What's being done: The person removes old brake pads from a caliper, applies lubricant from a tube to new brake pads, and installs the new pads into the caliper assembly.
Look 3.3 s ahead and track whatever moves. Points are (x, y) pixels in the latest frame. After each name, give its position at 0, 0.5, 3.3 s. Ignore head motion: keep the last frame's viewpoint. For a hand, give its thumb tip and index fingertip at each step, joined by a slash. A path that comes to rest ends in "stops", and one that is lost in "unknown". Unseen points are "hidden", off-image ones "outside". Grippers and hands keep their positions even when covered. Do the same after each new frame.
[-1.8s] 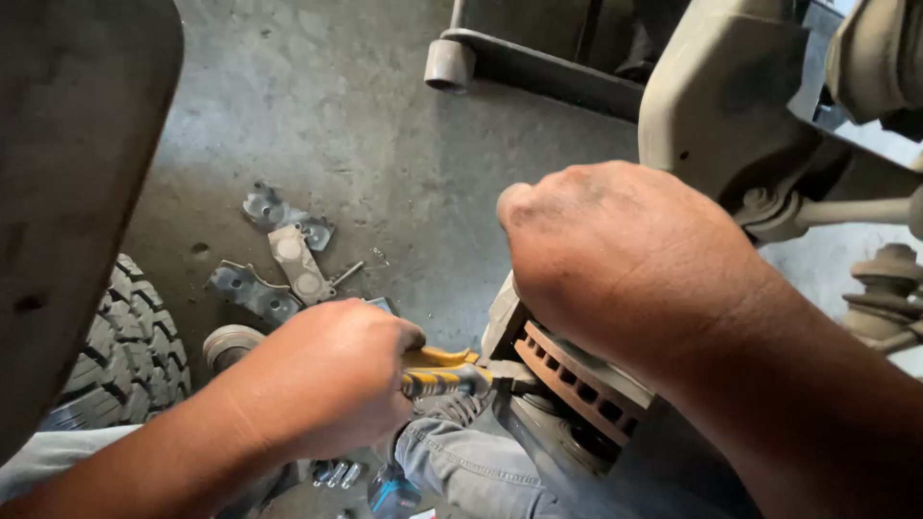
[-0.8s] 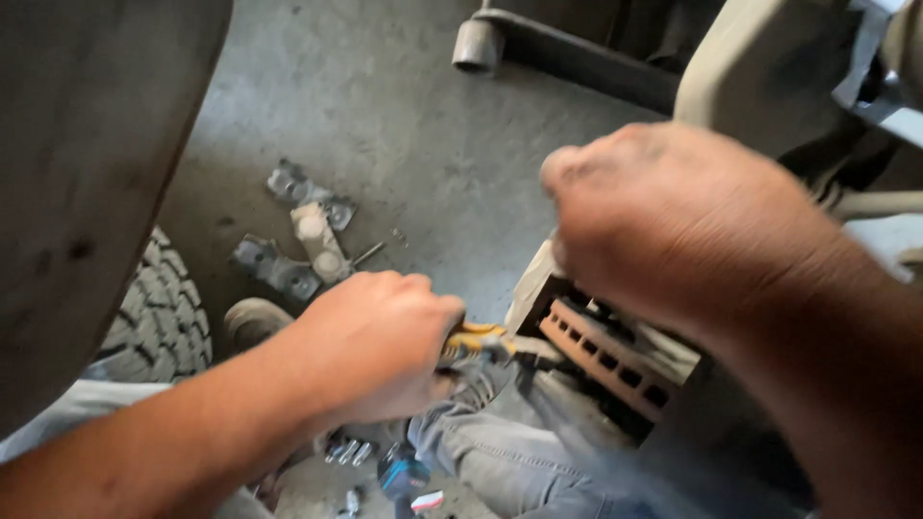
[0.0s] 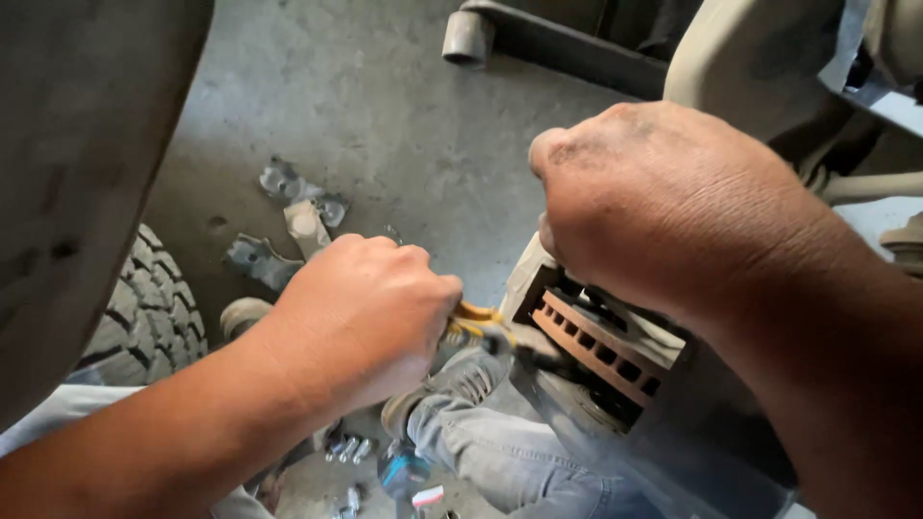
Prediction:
yellow-handled pliers: (487, 332) (528, 373) (215, 242)
left hand: (403, 326)/(410, 328) (448, 387)/(451, 385) (296, 250)/(256, 225)

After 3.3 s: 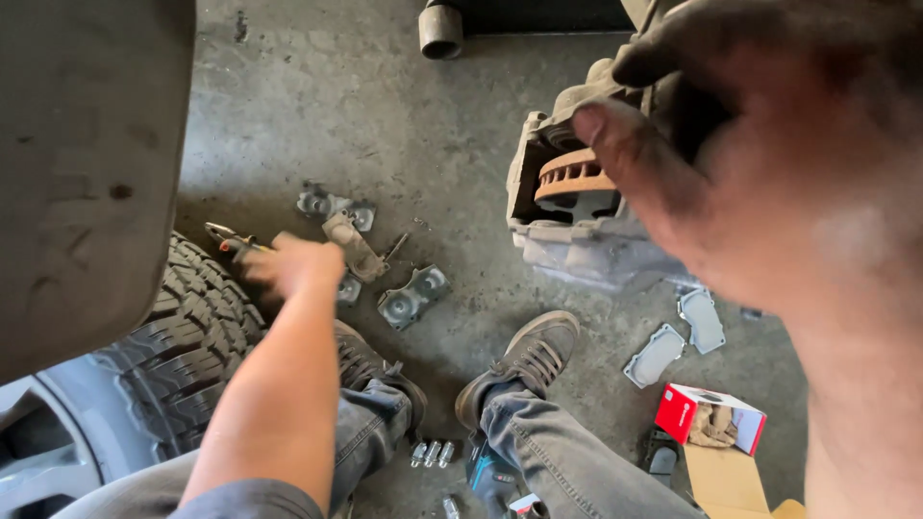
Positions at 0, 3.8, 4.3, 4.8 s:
yellow-handled pliers: (239, 245) (238, 276) stops
new grey brake pad: (701, 319) (656, 330) (622, 354) (640, 368)
new grey brake pad: (653, 355) (652, 321) (616, 348) (628, 361)

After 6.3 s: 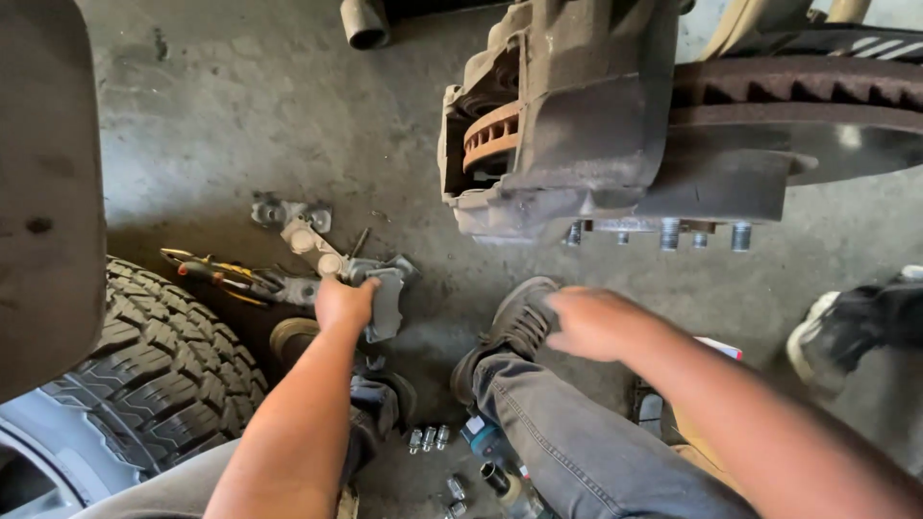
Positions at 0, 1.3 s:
left hand: (376, 285)/(348, 284) outside/(515, 481)
right hand: (550, 340)/(556, 315) (596, 304)/(606, 281)

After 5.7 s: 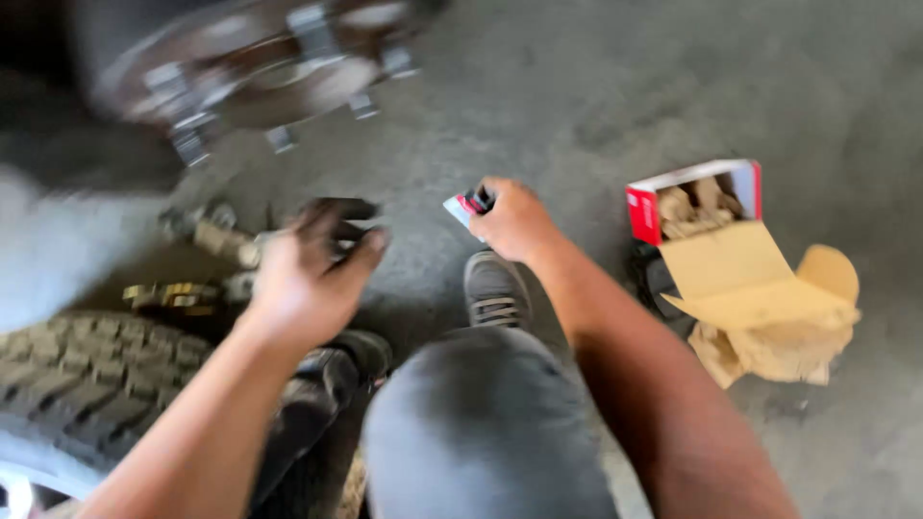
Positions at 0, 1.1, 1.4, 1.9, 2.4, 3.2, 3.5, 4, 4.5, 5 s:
new grey brake pad: hidden (272, 270) (272, 270) (272, 270) (273, 259) (200, 282) outside outside outside outside
red and white lubricant tube: (467, 208) (250, 200) (231, 225) (208, 290) (279, 252) (173, 254) (74, 252) (20, 263) (12, 251) outside
left hand: (378, 236)/(369, 211) (391, 347)/(395, 338) (376, 302)/(371, 306) (339, 284)/(331, 280) (334, 269)/(282, 270) (233, 258)/(250, 251) (15, 269)/(55, 236) outside/(38, 237) outside/(8, 234) outside
right hand: (473, 224)/(477, 216) (252, 203)/(269, 198) (232, 221)/(249, 218) (206, 283)/(220, 271) (275, 256)/(306, 255) (185, 261)/(194, 243) (100, 286)/(105, 257) (40, 326)/(70, 301) (26, 291)/(54, 303) outside/(12, 259)

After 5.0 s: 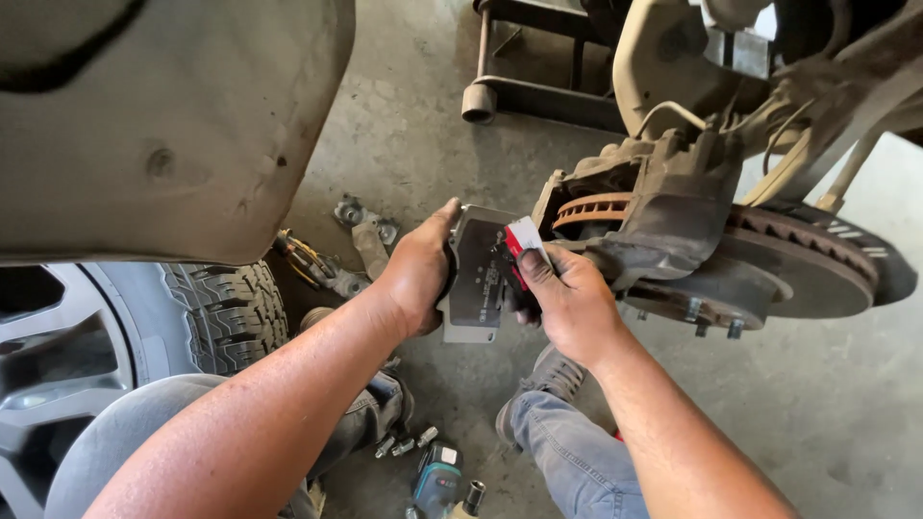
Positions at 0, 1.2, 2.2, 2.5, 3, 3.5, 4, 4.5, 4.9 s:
new grey brake pad: (477, 275) (473, 303) (474, 293) (478, 287) (466, 279) (399, 250) (371, 270) (384, 266) (410, 240)
red and white lubricant tube: (525, 248) (535, 257) (533, 272) (526, 288) (533, 318) (479, 318) (475, 350) hidden hidden
dusty beige brake pad shim: (372, 248) (372, 248) (372, 248) (372, 248) (372, 248) (372, 248) (372, 248) (395, 258) (427, 235)
left hand: (467, 187)/(487, 224) (491, 198)/(509, 234) (480, 193)/(502, 224) (474, 186)/(498, 217) (448, 193)/(466, 213) (382, 188)/(378, 207) (359, 229)/(357, 245) (382, 227)/(374, 245) (400, 194)/(406, 212)
right hand: (515, 252)/(514, 287) (512, 260)/(519, 289) (503, 280)/(520, 305) (505, 284)/(516, 302) (521, 318)/(532, 333) (475, 332)/(473, 329) (467, 361)/(491, 349) (451, 326)/(462, 314) (454, 275)/(464, 255)

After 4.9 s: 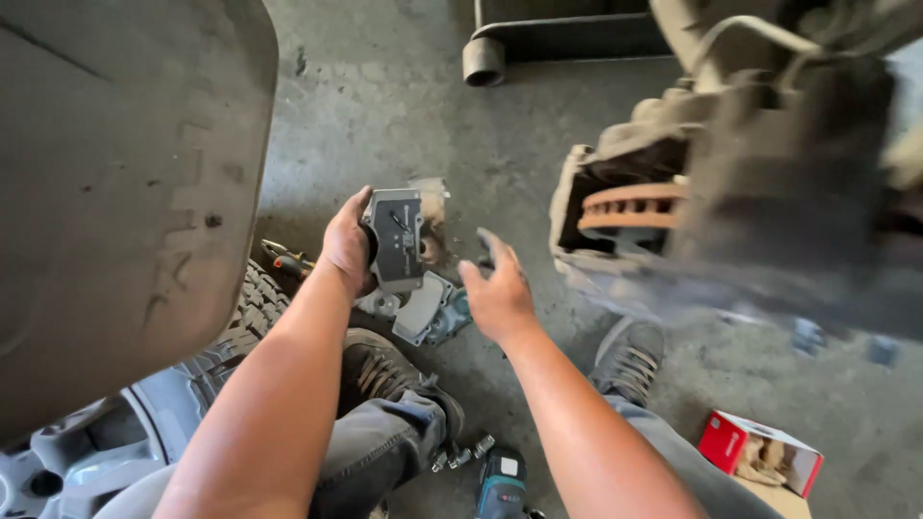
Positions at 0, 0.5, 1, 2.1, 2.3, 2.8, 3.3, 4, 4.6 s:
new grey brake pad: (397, 241) (408, 342) (441, 431) (422, 370) (407, 361) (406, 334) (411, 325) (437, 368) (475, 420)
dusty beige brake pad shim: (430, 223) (456, 301) (514, 380) (485, 376) (478, 391) (472, 375) (496, 321) (504, 332) (534, 333)
left hand: (381, 185)/(399, 201) (378, 250)/(426, 261) (399, 318)/(470, 368) (454, 367)/(446, 322) (449, 352)/(439, 318) (446, 317)/(434, 291) (424, 295)/(419, 270) (333, 278)/(468, 278) (439, 314)/(511, 335)
right hand: (466, 266)/(478, 239) (470, 313)/(467, 304) (526, 441)/(514, 407) (499, 450)/(502, 378) (517, 446)/(501, 393) (551, 410)/(587, 407) (509, 410)/(511, 387) (532, 392)/(562, 299) outside/(457, 407)

